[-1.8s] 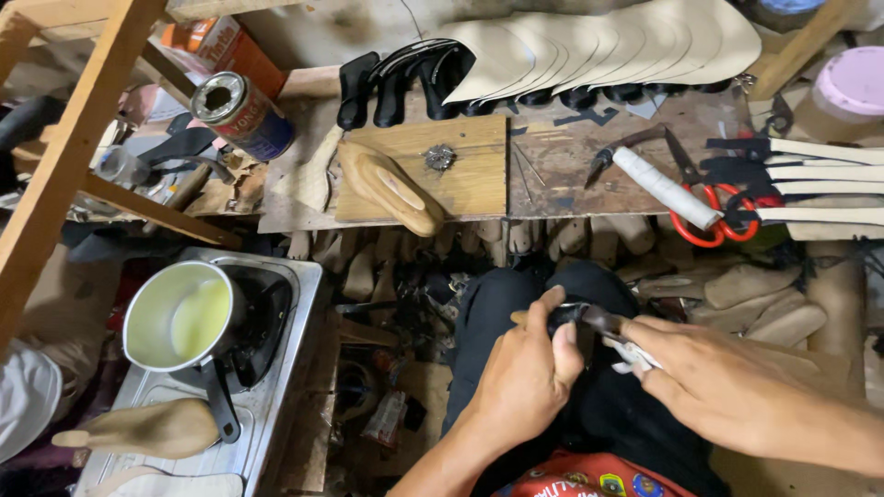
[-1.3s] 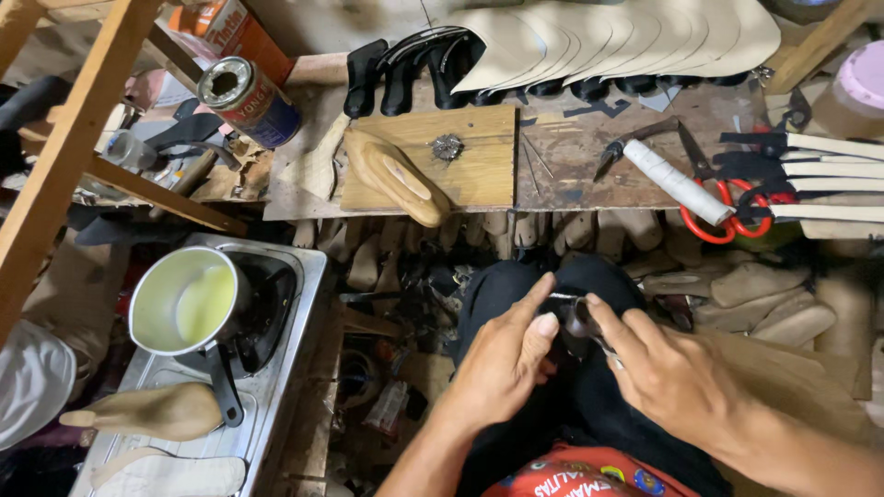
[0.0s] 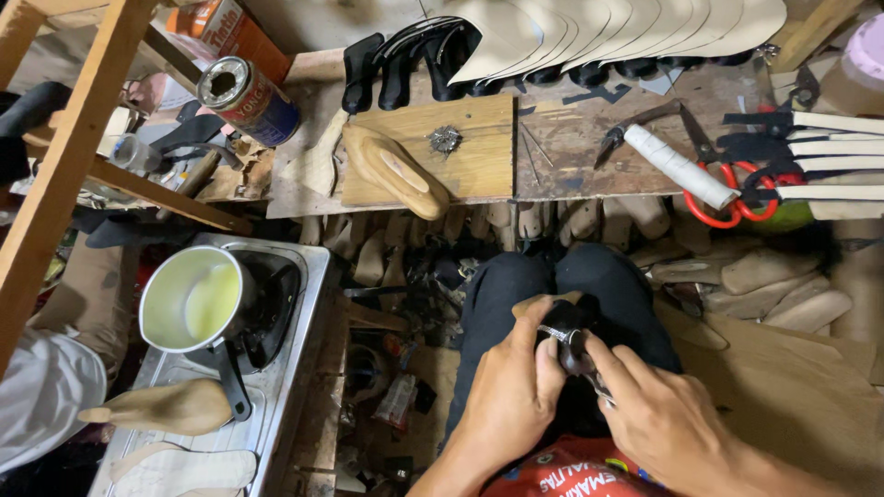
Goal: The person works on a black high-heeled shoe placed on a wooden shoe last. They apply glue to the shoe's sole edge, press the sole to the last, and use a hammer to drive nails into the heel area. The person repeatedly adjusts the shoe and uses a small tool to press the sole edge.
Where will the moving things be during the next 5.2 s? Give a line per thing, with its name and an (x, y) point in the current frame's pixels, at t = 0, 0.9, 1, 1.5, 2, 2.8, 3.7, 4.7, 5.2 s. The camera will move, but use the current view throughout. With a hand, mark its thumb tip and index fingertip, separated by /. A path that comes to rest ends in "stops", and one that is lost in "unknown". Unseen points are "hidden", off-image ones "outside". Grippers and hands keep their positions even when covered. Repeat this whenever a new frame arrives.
black shoe on wooden last: (561, 329) (564, 341) (567, 339) (568, 343) (564, 346) (538, 333) (562, 347) (575, 348) (571, 344)
lasting pliers with wrapped handles: (594, 378) (599, 408) (607, 407) (602, 420) (607, 429) (559, 388) (578, 426) stops
hammer with white wrapped handle: (664, 157) (664, 157) (664, 157) (664, 157) (664, 157) (664, 157) (655, 151) (642, 354) (659, 298)
left hand: (551, 342)/(547, 299) (561, 379)/(555, 333) (562, 382)/(558, 336) (560, 387)/(552, 342) (551, 398)/(543, 355) (502, 348)/(507, 331) (537, 252)/(565, 274) (565, 245)/(595, 286) (562, 245)/(596, 286)
right hand: (605, 395)/(586, 332) (607, 426)/(595, 377) (605, 429)/(594, 386) (606, 436)/(594, 386) (610, 453)/(600, 451) (559, 400)/(558, 388) (655, 192)/(666, 161) (648, 376)/(665, 343) (655, 333)/(661, 307)

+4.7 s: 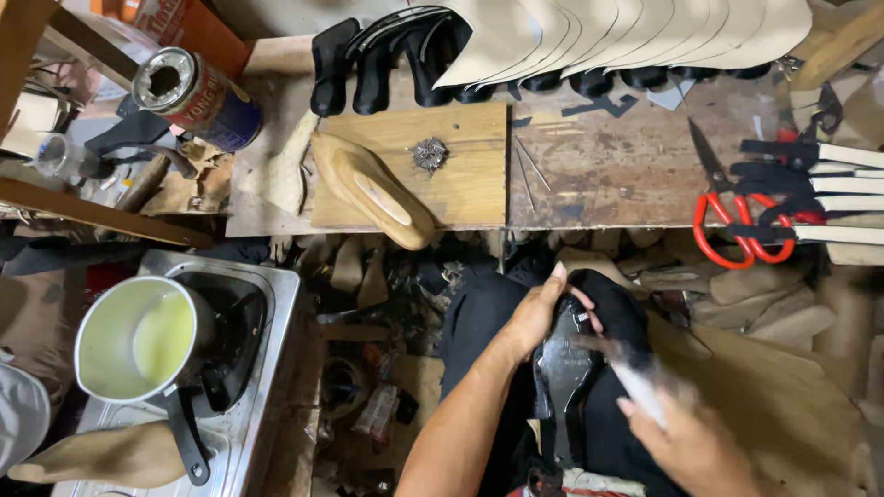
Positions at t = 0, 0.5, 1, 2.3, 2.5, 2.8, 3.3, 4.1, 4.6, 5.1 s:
black shoe on wooden last: (566, 376) (563, 371) (566, 373) (570, 368) (571, 364) (571, 363) (609, 370) (543, 314) (549, 304) (533, 306)
hammer with white wrapped handle: (639, 389) (664, 340) (671, 374) outside (612, 475) (621, 467) (769, 351) (638, 168) (655, 185) (655, 185)
left hand: (558, 264)/(589, 308) (555, 264)/(590, 308) (557, 260)/(593, 306) (549, 254)/(598, 301) (553, 253)/(601, 301) (546, 253)/(596, 292) (615, 406)/(593, 312) (483, 344)/(511, 287) (496, 309)/(525, 269) (506, 302)/(529, 273)
right hand: (644, 410)/(662, 374) (656, 375)/(663, 343) (641, 385)/(649, 361) (635, 496)/(629, 466) (646, 494)/(619, 448) (651, 485)/(624, 432) (741, 369)/(750, 343) (621, 224)/(616, 194) (583, 310)/(579, 277) (553, 308)/(564, 306)

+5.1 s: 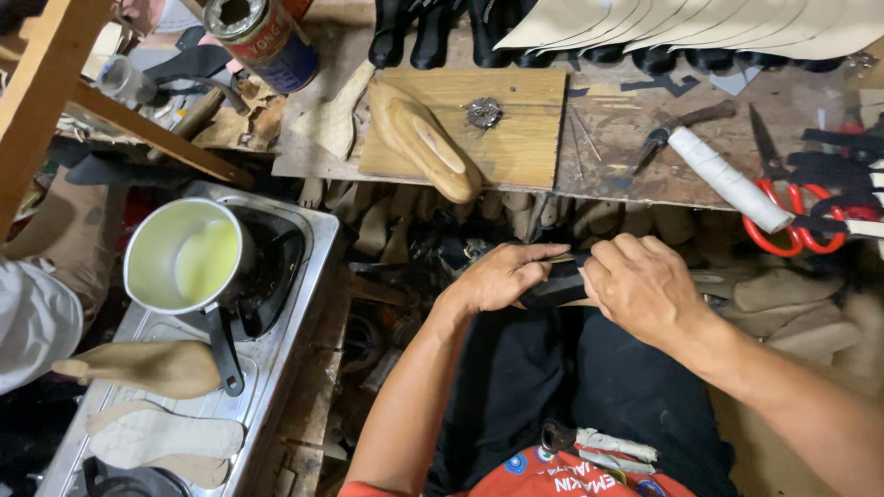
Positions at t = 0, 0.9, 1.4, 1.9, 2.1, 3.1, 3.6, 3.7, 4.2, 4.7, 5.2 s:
black shoe on wooden last: (568, 277) (569, 283) (576, 286) (585, 286) (580, 288) (583, 288) (577, 289) (578, 290) (578, 290) (575, 289) (585, 286)
left hand: (541, 271)/(566, 247) (545, 273)/(567, 251) (549, 281)/(571, 258) (544, 286)/(578, 266) (543, 287)/(577, 266) (544, 287)/(578, 265) (545, 285)/(576, 263) (544, 284)/(574, 261) (546, 284)/(573, 261) (550, 279)/(581, 265) (560, 317)/(581, 276)
right hand: (589, 280)/(601, 279) (591, 279)/(584, 261) (604, 276)/(602, 264) (619, 289)/(618, 275) (605, 292)/(603, 276) (613, 287)/(609, 268) (610, 296)/(602, 280) (608, 295)/(603, 283) (611, 300)/(602, 285) (612, 307)/(602, 283) (604, 317)/(601, 279)

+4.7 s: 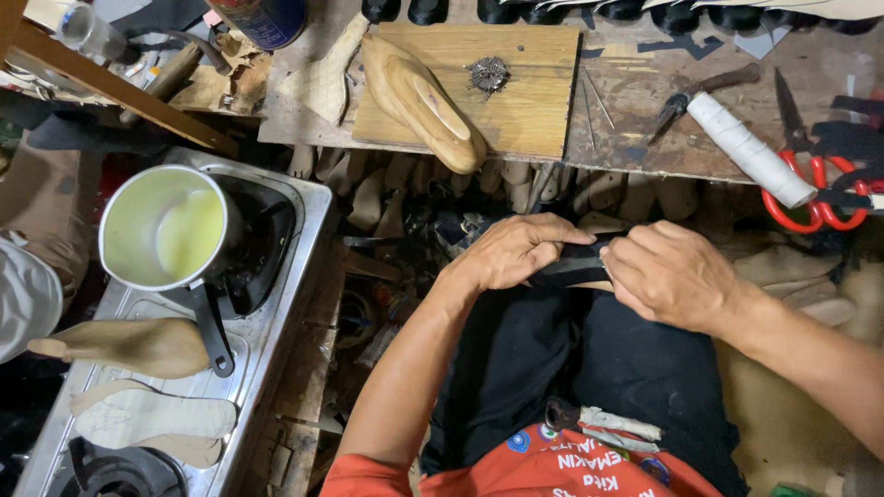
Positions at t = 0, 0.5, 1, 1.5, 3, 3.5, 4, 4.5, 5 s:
black shoe on wooden last: (580, 264) (591, 261) (611, 262) (609, 263) (607, 269) (610, 288) (631, 351) (631, 376) (580, 327)
hammer with white wrapped handle: (732, 137) (732, 137) (729, 129) (736, 284) (717, 379) (771, 165) (733, 154) stops
left hand: (555, 253)/(587, 239) (565, 293)/(587, 251) (562, 297)/(595, 254) (560, 297)/(592, 255) (563, 306)/(566, 244) (564, 310)/(563, 253) (590, 392)/(595, 319) (588, 374)/(608, 324) (554, 296)/(575, 285)
right hand: (617, 283)/(609, 258) (609, 293)/(607, 253) (707, 174)/(728, 143) (702, 289)/(717, 265) (669, 372)/(673, 349) (757, 195)/(776, 149) (709, 218)/(727, 179) (692, 396)/(685, 316) (638, 367)/(645, 340)

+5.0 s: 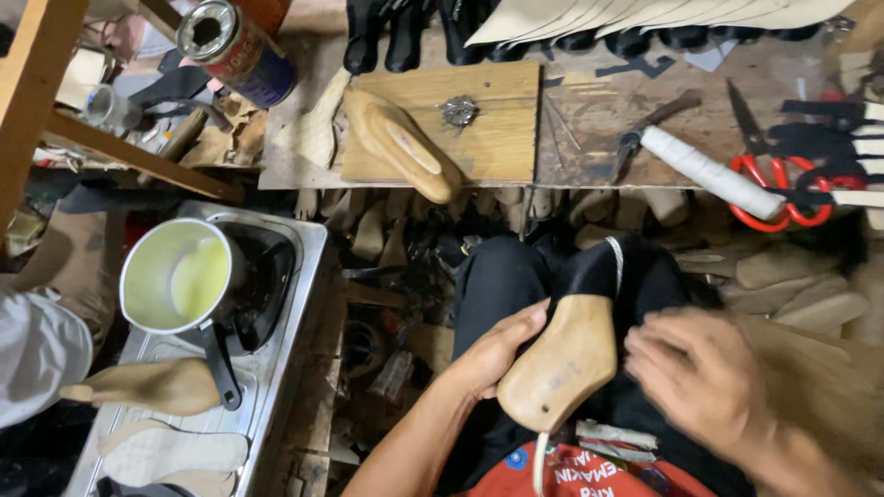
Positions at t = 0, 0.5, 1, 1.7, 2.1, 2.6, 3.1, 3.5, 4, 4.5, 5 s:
black shoe on wooden last: (572, 341) (578, 314) (601, 346) (576, 336) (553, 306) (546, 303) (547, 315) (549, 320) (564, 321) (568, 308) (587, 289)
hammer with white wrapped handle: (691, 163) (691, 163) (691, 163) (691, 163) (691, 163) (691, 163) (691, 163) (691, 163) (691, 163) (691, 163) (716, 136)
left hand: (542, 313)/(566, 300) (560, 300)/(555, 275) (584, 360)/(585, 326) (538, 387)/(532, 327) (510, 349)/(516, 303) (519, 339)/(518, 301) (546, 353)/(524, 323) (546, 360)/(527, 339) (548, 370)/(531, 352) (543, 360)/(564, 336) (553, 332)/(565, 310)
right hand: (626, 377)/(627, 350) (603, 471)/(579, 439) (598, 402)/(591, 387) (582, 372)/(579, 359) (559, 335)/(557, 322) (563, 310)/(562, 303) (569, 324)/(569, 317) (572, 330)/(572, 325) (574, 340)/(571, 303) (576, 322)/(565, 285) (644, 187)/(651, 168)

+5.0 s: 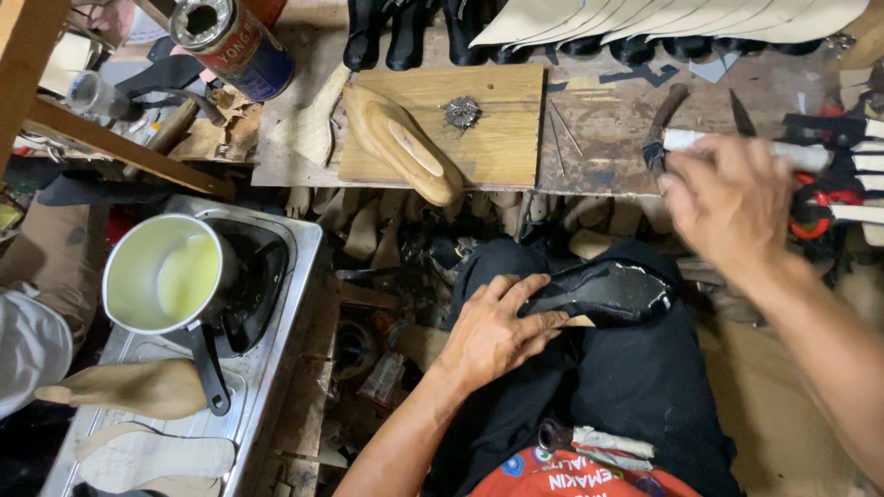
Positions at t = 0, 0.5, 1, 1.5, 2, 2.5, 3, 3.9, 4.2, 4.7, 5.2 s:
black shoe on wooden last: (586, 295) (568, 294) (564, 295) (562, 298) (565, 301) (587, 295) (587, 288) (572, 290) stops
left hand: (550, 338)/(563, 316) (551, 340)/(567, 318) (550, 340)/(566, 318) (547, 342)/(567, 320) (547, 349)/(569, 326) (552, 340)/(561, 318) (551, 337)/(557, 315) (523, 293)/(528, 271) (533, 356)/(540, 332) stops
right hand: (645, 195)/(652, 175) (581, 316)/(582, 310) (581, 324)/(580, 313) (581, 318)/(581, 307) (575, 311)/(585, 299) (630, 231)/(638, 224) (579, 329)/(579, 314) (569, 374)/(562, 364) (569, 368)/(563, 358) (565, 346)/(557, 324) (550, 343)/(540, 322)

